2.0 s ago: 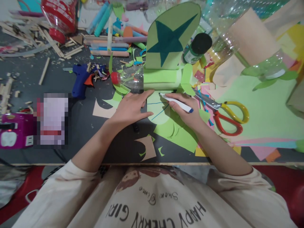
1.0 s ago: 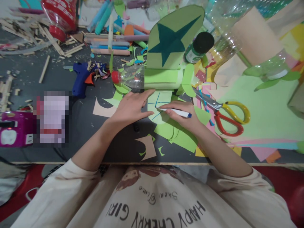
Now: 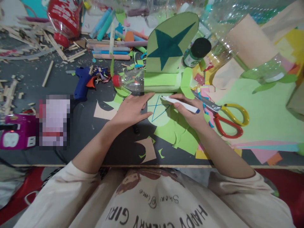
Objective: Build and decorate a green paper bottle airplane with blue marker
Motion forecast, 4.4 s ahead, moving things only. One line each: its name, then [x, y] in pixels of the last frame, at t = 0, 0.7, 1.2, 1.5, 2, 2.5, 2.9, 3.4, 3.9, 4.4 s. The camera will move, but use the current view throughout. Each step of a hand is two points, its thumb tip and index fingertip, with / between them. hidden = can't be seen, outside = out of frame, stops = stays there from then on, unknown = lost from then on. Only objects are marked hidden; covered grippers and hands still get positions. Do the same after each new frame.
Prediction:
white marker with blue end: [181, 104] [179, 105] [186, 109] [186, 111] [187, 107] [166, 112] [171, 113] [183, 114] [188, 109] [179, 101]
right hand: [172, 103]/[167, 101] [170, 104]/[165, 104] [175, 106]/[175, 113] [177, 110]/[176, 117] [177, 102]/[176, 111] [158, 113]/[155, 111] [162, 113]/[161, 114] [172, 116]/[173, 118] [177, 109]/[177, 111] [170, 100]/[167, 100]

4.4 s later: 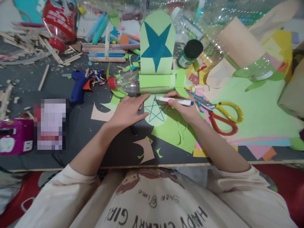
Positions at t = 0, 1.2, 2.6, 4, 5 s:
white marker with blue end: [175, 101] [176, 103] [173, 108] [175, 106] [175, 107]
right hand: [165, 100]/[163, 100] [166, 102]/[164, 102] [161, 108]/[160, 108] [164, 105]/[163, 106] [164, 106]/[162, 107]

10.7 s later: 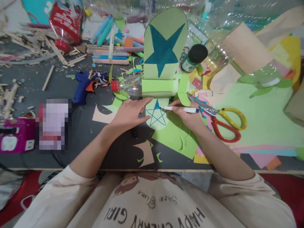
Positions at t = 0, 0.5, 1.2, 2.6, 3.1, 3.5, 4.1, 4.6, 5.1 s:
white marker with blue end: [180, 109] [175, 114] [173, 117] [175, 116] [174, 118] [177, 114] [177, 115] [178, 114] [175, 120]
right hand: [170, 108]/[169, 109] [163, 114]/[163, 113] [161, 118]/[161, 118] [163, 115]/[163, 117] [162, 119]/[161, 120] [165, 113]/[165, 114] [165, 114]/[165, 116] [165, 112]/[166, 114] [163, 120]/[163, 122]

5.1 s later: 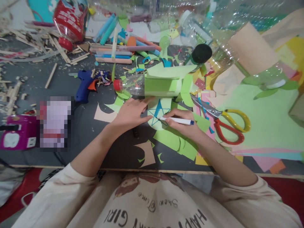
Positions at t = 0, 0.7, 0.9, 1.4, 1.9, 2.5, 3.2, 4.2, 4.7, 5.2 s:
white marker with blue end: [177, 120] [181, 114] [180, 114] [180, 116] [181, 114] [177, 120] [184, 112] [179, 120] [181, 114] [181, 114]
left hand: [150, 116]/[151, 100] [150, 115]/[152, 99] [150, 115]/[152, 100] [149, 116]/[151, 100] [150, 115]/[152, 99] [150, 115]/[151, 100] [150, 115]/[155, 95] stops
right hand: [164, 120]/[165, 122] [168, 111]/[169, 114] [168, 112]/[169, 115] [167, 115]/[168, 118] [169, 111]/[169, 114] [166, 120]/[166, 123] [170, 110]/[170, 111] [165, 120]/[165, 122] [168, 112]/[167, 113] [168, 112]/[168, 114]

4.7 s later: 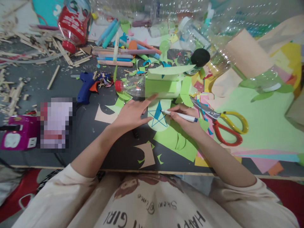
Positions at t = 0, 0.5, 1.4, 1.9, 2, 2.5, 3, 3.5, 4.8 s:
right hand: [168, 113]/[167, 115] [168, 113]/[168, 115] [165, 118]/[165, 121] [164, 120]/[163, 121] [166, 118]/[164, 119] [170, 113]/[169, 116] [167, 118]/[167, 122] [168, 116]/[169, 121] [171, 115]/[171, 120]

